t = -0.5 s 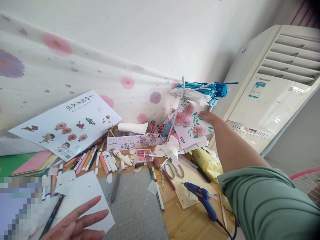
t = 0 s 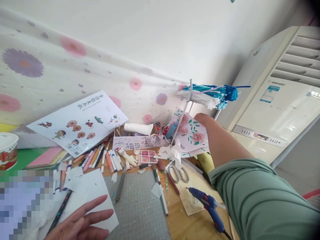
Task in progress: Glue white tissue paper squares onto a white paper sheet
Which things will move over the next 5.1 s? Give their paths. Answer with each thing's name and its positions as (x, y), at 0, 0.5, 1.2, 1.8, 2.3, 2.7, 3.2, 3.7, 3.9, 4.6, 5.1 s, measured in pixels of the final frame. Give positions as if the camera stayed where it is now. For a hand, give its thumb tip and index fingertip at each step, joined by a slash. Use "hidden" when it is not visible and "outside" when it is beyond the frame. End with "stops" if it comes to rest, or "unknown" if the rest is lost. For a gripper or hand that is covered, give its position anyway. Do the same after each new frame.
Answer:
art paper pack in clear plastic sleeve: (80, 124) (80, 124) (78, 124) (74, 72) hidden hidden outside (100, 229) (94, 233) outside outside

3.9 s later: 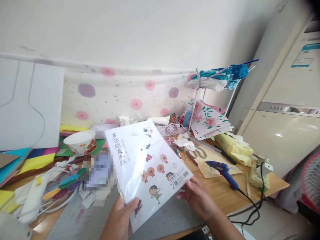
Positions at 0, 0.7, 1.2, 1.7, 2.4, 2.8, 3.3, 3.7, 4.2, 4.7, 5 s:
art paper pack in clear plastic sleeve: (145, 167) (145, 175) (133, 169) (141, 168) (135, 166) (132, 167) (133, 172) (133, 170) (133, 173) (134, 179) (140, 187)
left hand: (142, 194)/(134, 180) (135, 202)/(126, 182) (135, 203)/(122, 181) (142, 204)/(128, 182) (140, 204)/(125, 181) (139, 204)/(125, 181) (138, 204)/(125, 183) (139, 205)/(125, 183) (138, 209)/(124, 188) (140, 206)/(126, 185) (140, 207)/(125, 184)
right hand: (185, 182)/(179, 180) (184, 190)/(180, 186) (192, 210)/(190, 201) (181, 202)/(182, 193) (183, 201)/(182, 190) (182, 202)/(182, 202) (180, 201)/(177, 197) (180, 201)/(183, 209) (175, 200)/(182, 215) (178, 201)/(177, 205) (180, 202)/(179, 206)

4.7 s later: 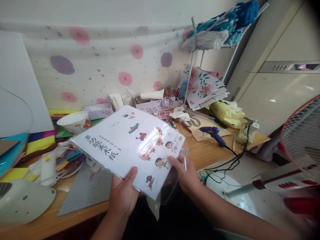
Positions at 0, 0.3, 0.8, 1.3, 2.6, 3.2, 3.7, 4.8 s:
art paper pack in clear plastic sleeve: (131, 147) (139, 152) (134, 154) (138, 150) (138, 156) (87, 138) hidden (134, 77)
white paper sheet with printed cover side: hidden hidden hidden hidden (157, 150) (204, 112) (168, 132) (153, 140)
left hand: (136, 163)/(122, 151) (135, 164)/(121, 150) (116, 164)/(111, 150) (94, 153)/(100, 142) (79, 172)/(80, 152) (54, 169)/(50, 152) unknown
right hand: (170, 157)/(170, 161) (171, 158)/(171, 161) (176, 159)/(173, 160) (187, 161)/(181, 151) (193, 136)/(194, 129) (240, 92)/(241, 88) (178, 148)/(169, 142) outside

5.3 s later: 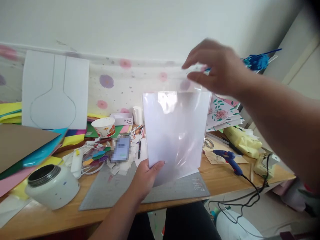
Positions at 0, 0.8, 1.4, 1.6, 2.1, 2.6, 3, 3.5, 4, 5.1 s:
art paper pack in clear plastic sleeve: (175, 135) (137, 103) (170, 83) (168, 88) (163, 99) stops
white paper sheet with printed cover side: (185, 174) (185, 174) (185, 174) (185, 174) (185, 174) (185, 174) (185, 174) (185, 174) (170, 154) (168, 153)
left hand: (163, 160)/(164, 158) (143, 119)/(143, 120) (144, 137)/(139, 135) unknown
right hand: (189, 78)/(182, 68) (172, 114)/(172, 107) (182, 91)/(182, 91) unknown

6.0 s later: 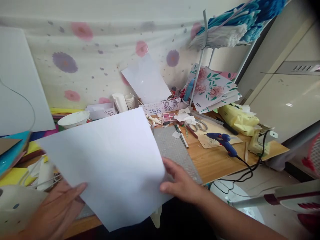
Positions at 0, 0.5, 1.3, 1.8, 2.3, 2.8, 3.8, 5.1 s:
white paper sheet with printed cover side: (110, 167) (107, 226) (166, 185) (162, 178) (162, 178) (162, 178) (162, 178) (171, 197)
right hand: (161, 185)/(155, 159) (164, 209)/(166, 213) (189, 163)/(186, 157) (172, 205)/(165, 173) (174, 208)/(165, 173) (173, 205)/(165, 173) (189, 176)/(184, 161) (187, 182)/(183, 167)

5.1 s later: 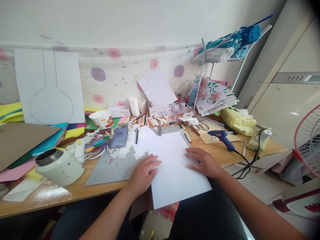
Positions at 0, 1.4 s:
white paper sheet with printed cover side: (175, 167) (168, 165)
left hand: (155, 169)/(161, 163) (160, 176)/(161, 162)
right hand: (189, 166)/(186, 155) (188, 158)/(187, 152)

